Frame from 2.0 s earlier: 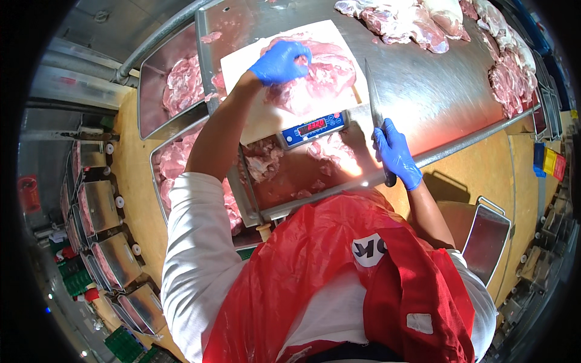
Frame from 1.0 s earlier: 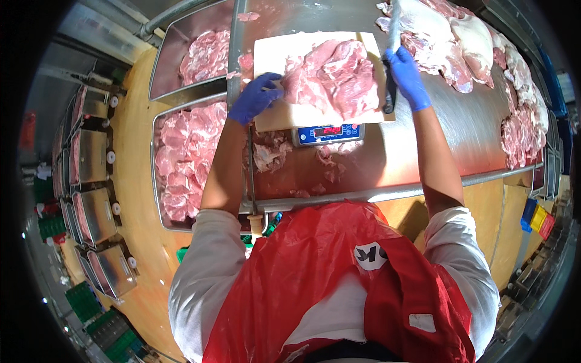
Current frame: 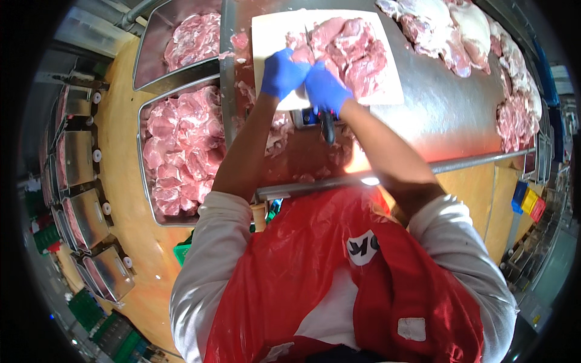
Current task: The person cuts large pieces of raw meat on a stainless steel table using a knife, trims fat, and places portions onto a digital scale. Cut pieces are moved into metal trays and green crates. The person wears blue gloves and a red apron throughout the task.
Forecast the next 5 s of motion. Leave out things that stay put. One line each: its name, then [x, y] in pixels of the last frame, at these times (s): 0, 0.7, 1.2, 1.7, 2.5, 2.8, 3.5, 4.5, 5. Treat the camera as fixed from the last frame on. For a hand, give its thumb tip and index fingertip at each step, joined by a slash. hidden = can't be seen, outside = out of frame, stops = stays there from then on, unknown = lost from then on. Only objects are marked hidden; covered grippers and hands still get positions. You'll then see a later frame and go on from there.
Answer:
black-handled knife: [317, 82] [331, 93] [326, 102] [362, 147] [448, 119] [436, 112] [384, 65] [369, 43] [354, 27]
lean pink meat portion: [343, 55] [346, 62] [341, 68] [340, 70] [340, 70] [341, 67] [336, 60] [326, 49] [324, 40]
small meat trimming: hidden [304, 82] [303, 97] [200, 14] hidden hidden hidden hidden hidden
left hand: [305, 64]/[292, 61] [305, 94]/[302, 88] [305, 107]/[305, 97] [188, 30]/[191, 20] [282, 58]/[261, 46] [304, 68]/[280, 57] [303, 23]/[307, 8] [294, 63]/[267, 37] [334, 63]/[287, 37]
right hand: [306, 93]/[311, 89] [331, 103]/[336, 99] [335, 126]/[337, 113] [366, 156]/[369, 149] [442, 122]/[441, 125] [428, 115]/[425, 119] [379, 61]/[371, 63] [366, 34]/[357, 35] [354, 24]/[348, 27]

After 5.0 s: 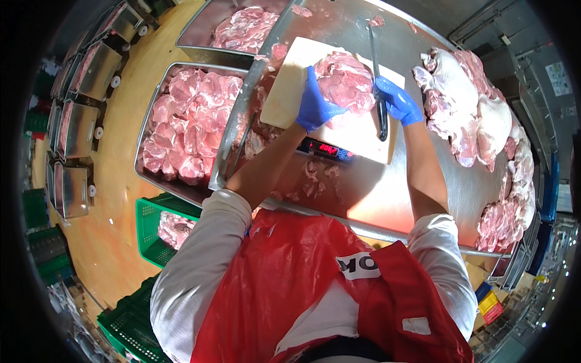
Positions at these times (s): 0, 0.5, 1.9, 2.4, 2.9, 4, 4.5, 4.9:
black-handled knife: [378, 83] [368, 118] [429, 227] [422, 288] [443, 291] [469, 175] [444, 184] [465, 227]
lean pink meat portion: [345, 84] [328, 113] hidden hidden hidden hidden hidden hidden
large boneless pork leg with skin: [448, 102] [448, 102] [448, 102] [448, 102] [439, 100] [435, 165] [459, 181] [463, 158]
left hand: [345, 107]/[316, 68] [322, 124]/[314, 80] [339, 192]/[351, 183] [427, 183]/[431, 176] [425, 70]/[421, 62] [421, 188]/[421, 177] [450, 162]/[448, 156] [466, 183]/[463, 177]
right hand: [379, 81]/[373, 82] [363, 115]/[358, 109] [426, 227]/[425, 223] [419, 288]/[419, 286] [444, 288]/[441, 287] [468, 180]/[466, 176] [443, 190]/[439, 189] [467, 232]/[463, 227]

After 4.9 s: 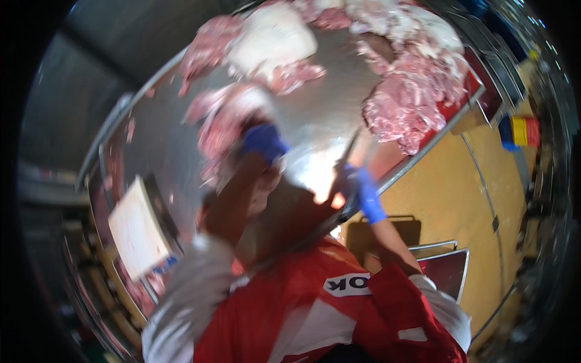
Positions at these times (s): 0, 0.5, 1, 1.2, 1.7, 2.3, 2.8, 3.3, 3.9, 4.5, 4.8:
black-handled knife: [346, 171] [404, 209] [308, 198] [295, 209] [247, 201] [248, 199] [295, 221] [294, 219] [227, 228] [355, 223] [310, 235]
large boneless pork leg with skin: [238, 141] [272, 168] [266, 191] [258, 200] [262, 175] [263, 175] [260, 181] [259, 190] [266, 184] [271, 185] [271, 185]
ragged fatty meat chunk: hidden hidden hidden hidden hidden [252, 230] [240, 242] [230, 255] [245, 263] [255, 300] [238, 316]
left hand: [281, 144]/[274, 142] [310, 198]/[307, 186] [272, 236]/[271, 219] [249, 244]/[237, 236] [237, 208]/[239, 211] [238, 218]/[234, 216] [224, 239]/[221, 238] [223, 258]/[218, 258] [234, 278]/[225, 273] [233, 310]/[222, 301] [203, 336]/[186, 324]
right hand: [355, 173]/[347, 171] [403, 208]/[396, 202] [313, 204]/[317, 202] [300, 217]/[303, 211] [256, 205]/[253, 197] [255, 205]/[254, 198] [310, 228]/[302, 220] [301, 223]/[297, 217] [236, 228]/[236, 225] [360, 223]/[352, 222] [325, 237]/[321, 235]

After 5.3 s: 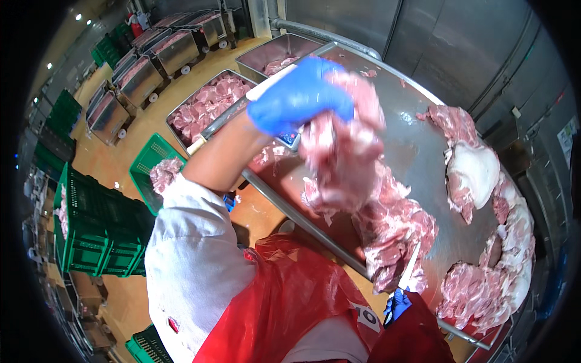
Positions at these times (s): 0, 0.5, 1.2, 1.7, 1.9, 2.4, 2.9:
black-handled knife: [404, 283] [422, 296] [408, 273] [407, 242] [422, 239] [399, 233] [417, 199]
large boneless pork leg with skin: [386, 221] [386, 221] [384, 221] [395, 204] [398, 199] [390, 200] [396, 198]
right hand: [400, 289]/[396, 291] [420, 295]/[412, 298] [403, 273]/[402, 270] [400, 242]/[398, 242] [418, 238]/[419, 234] [396, 240]/[400, 242] [415, 209]/[421, 203]

